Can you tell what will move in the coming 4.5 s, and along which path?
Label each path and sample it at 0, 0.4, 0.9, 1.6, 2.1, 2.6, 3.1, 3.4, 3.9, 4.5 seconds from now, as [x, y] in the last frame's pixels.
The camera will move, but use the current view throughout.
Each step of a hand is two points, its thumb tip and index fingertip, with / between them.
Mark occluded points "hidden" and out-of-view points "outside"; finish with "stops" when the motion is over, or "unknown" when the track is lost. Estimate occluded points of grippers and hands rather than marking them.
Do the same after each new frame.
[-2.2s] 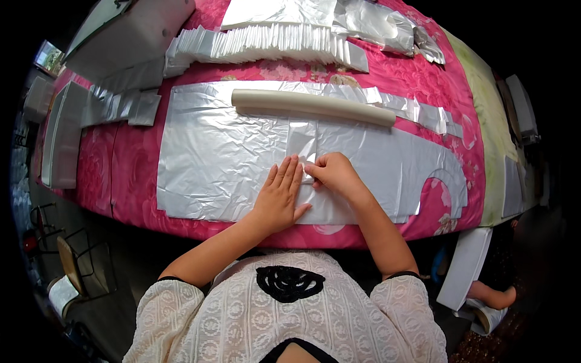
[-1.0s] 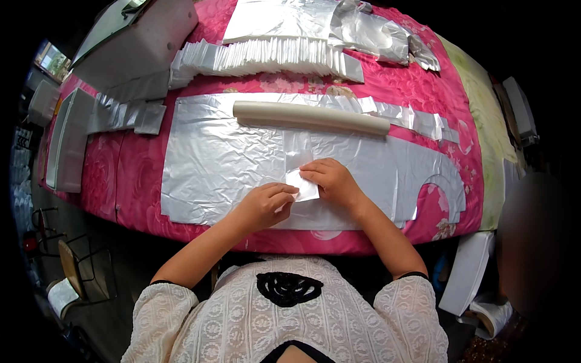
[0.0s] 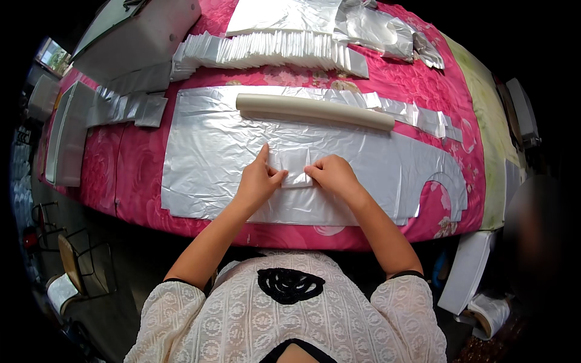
white plastic pipe: [316, 108] [316, 108] [316, 108] [316, 108] [316, 108] [316, 108] [335, 135] [331, 164] [352, 163] [353, 165]
translucent plastic bag: [295, 169] [300, 167] [299, 169] [257, 220] [298, 161] [358, 64] stops
translucent plastic bag: [277, 147] [277, 147] [277, 147] [277, 147] [277, 147] [277, 147] [277, 147] [277, 147] [277, 138] [323, 153]
left hand: [283, 173]/[264, 145] [300, 183]/[295, 149] [314, 194]/[293, 148] [242, 243]/[250, 245] [254, 218]/[253, 198] [263, 214]/[265, 195] [292, 214]/[296, 191] [338, 208]/[334, 165] [361, 218]/[363, 181] [359, 181]/[360, 183]
right hand: [307, 169]/[314, 181] [304, 166]/[313, 181] [309, 183]/[318, 182] [243, 230]/[246, 195] [315, 162]/[317, 159] [361, 71]/[374, 70] [372, 190]/[381, 170] [343, 215]/[350, 194] [455, 176]/[458, 171] [345, 212]/[350, 201]

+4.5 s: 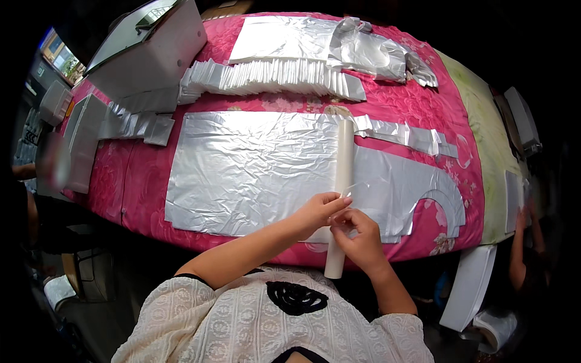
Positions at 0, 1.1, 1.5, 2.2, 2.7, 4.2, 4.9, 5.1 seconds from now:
white plastic pipe: [343, 186] [347, 200] [344, 200] [346, 199] [346, 199] [343, 201] [234, 188] [211, 185]
translucent plastic bag: [304, 172] [291, 174] [292, 175] [293, 175] [255, 174] [265, 179] [235, 178] [215, 167]
left hand: [348, 201]/[350, 203] [331, 202]/[334, 173] [333, 207]/[333, 177] [333, 207]/[334, 177] [280, 207]/[272, 177] [222, 195]/[212, 173] [214, 232]/[203, 209] [214, 248]/[195, 224]
right hand: [334, 230]/[339, 220] [336, 269]/[349, 266] [342, 162]/[350, 174] [473, 108]/[464, 100] [252, 200]/[260, 146] [346, 229]/[347, 200] [252, 209]/[240, 184] [207, 206]/[198, 183]

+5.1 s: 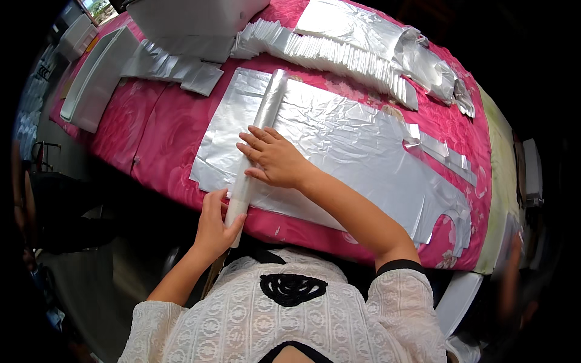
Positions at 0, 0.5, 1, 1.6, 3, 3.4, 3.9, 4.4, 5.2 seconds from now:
white plastic pipe: [254, 150] [258, 144] [324, 152] [319, 162] [307, 242] [342, 193] [343, 192] [419, 167] [359, 120]
translucent plastic bag: [259, 132] [264, 124] [338, 123] [340, 131] [360, 171] [355, 166] [348, 168] [347, 171] [336, 180]
left hand: [242, 218]/[226, 189] [234, 238]/[247, 209] [304, 236]/[312, 224] [298, 196]/[300, 204] [243, 248]/[257, 228] [317, 229]/[343, 212] [323, 262]/[339, 222] [326, 257]/[344, 217] [311, 254]/[332, 236]
right hand: [246, 171]/[239, 143] [246, 127]/[250, 118] [324, 127]/[316, 119] [309, 153]/[313, 145] [410, 134]/[407, 137] [376, 129]/[375, 131] [363, 177]/[377, 151] [413, 180]/[423, 161] [368, 130]/[366, 111]

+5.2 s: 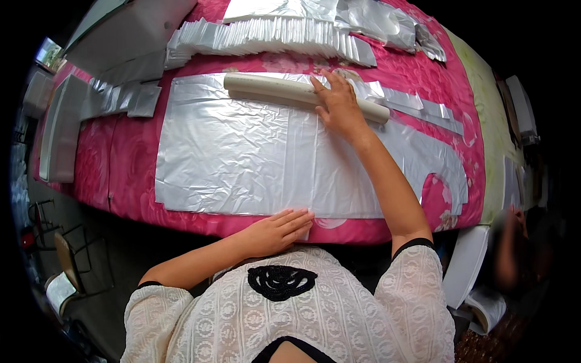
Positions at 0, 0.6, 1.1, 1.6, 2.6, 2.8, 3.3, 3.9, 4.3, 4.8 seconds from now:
translucent plastic bag: [300, 163] [302, 163] [304, 168] [305, 142] [302, 151] [296, 172] [295, 162] [302, 158] [301, 158] [293, 159]
left hand: [293, 245]/[310, 223] [286, 242]/[292, 223] [287, 191]/[291, 170] [308, 196]/[301, 155] [293, 190]/[300, 171] [286, 210]/[296, 187] [281, 174]/[271, 145] [304, 179]/[299, 141] [314, 187]/[294, 139] [272, 211]/[272, 191]
right hand: [321, 101]/[313, 82] [312, 199]/[299, 185] [316, 179]/[311, 172] [310, 161]/[316, 162] [319, 169]/[308, 161] [315, 189]/[303, 184] [307, 167]/[311, 174] [303, 159]/[311, 172] [303, 168]/[314, 174] [273, 169]/[280, 136]

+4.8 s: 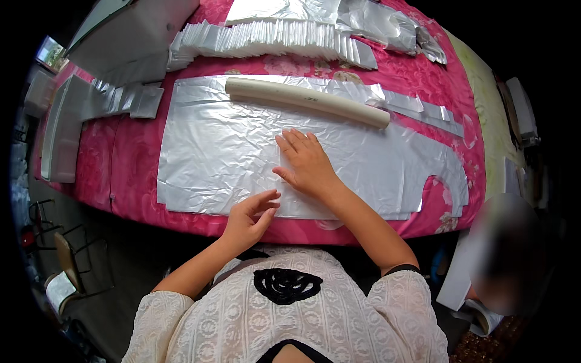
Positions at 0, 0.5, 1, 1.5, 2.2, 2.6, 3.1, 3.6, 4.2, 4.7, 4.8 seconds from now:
white plastic pipe: [310, 98] [310, 98] [310, 98] [310, 98] [317, 167] [325, 171] [334, 167] [348, 169] [368, 172] [355, 173] [351, 170]
translucent plastic bag: [294, 162] [246, 217] [347, 99] [372, 59] stops
translucent plastic bag: [268, 150] [268, 150] [268, 150] [268, 150] [268, 150] [368, 160] [341, 158] [362, 169] [381, 167] [305, 161] [299, 161]
left hand: [273, 213]/[273, 193] [236, 241]/[240, 242] [256, 213]/[258, 192] [260, 213]/[264, 194] [317, 191]/[314, 146] [328, 196]/[328, 153] [327, 195]/[325, 150] [336, 208]/[341, 164] [365, 200]/[367, 166] [235, 162]/[238, 163] [221, 160]/[225, 161]
right hand: [275, 171]/[282, 139] [232, 236]/[225, 210] [359, 104]/[357, 103] [372, 63]/[380, 62] [351, 191]/[363, 167] [406, 149]/[411, 139] [454, 121]/[458, 115] [411, 167]/[419, 150] [411, 178]/[419, 180] [342, 242]/[360, 231] [338, 245]/[351, 241]

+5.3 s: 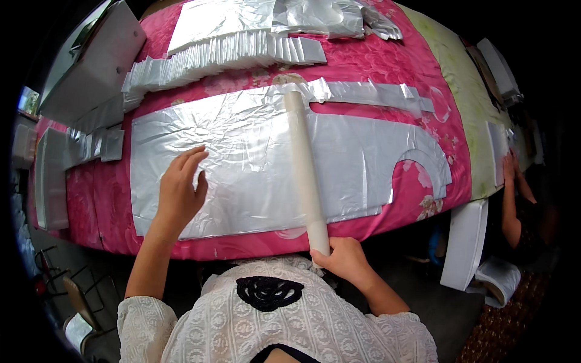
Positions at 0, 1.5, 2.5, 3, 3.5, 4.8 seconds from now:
white plastic pipe: [306, 176] [303, 173] [303, 173] [298, 181] [178, 196] [195, 209]
translucent plastic bag: [250, 168] [229, 147] [228, 161] [227, 166] [176, 178] [192, 161]
left hand: [201, 176]/[204, 156] [291, 191]/[282, 161] [235, 181]/[210, 145] [191, 195]/[184, 182] [173, 249]/[166, 235] [227, 272]/[225, 254]
right hand: [312, 253]/[323, 251] [167, 176]/[173, 127] [441, 91]/[421, 84] [298, 213]/[289, 175] [199, 212]/[182, 193] [179, 183]/[191, 166]

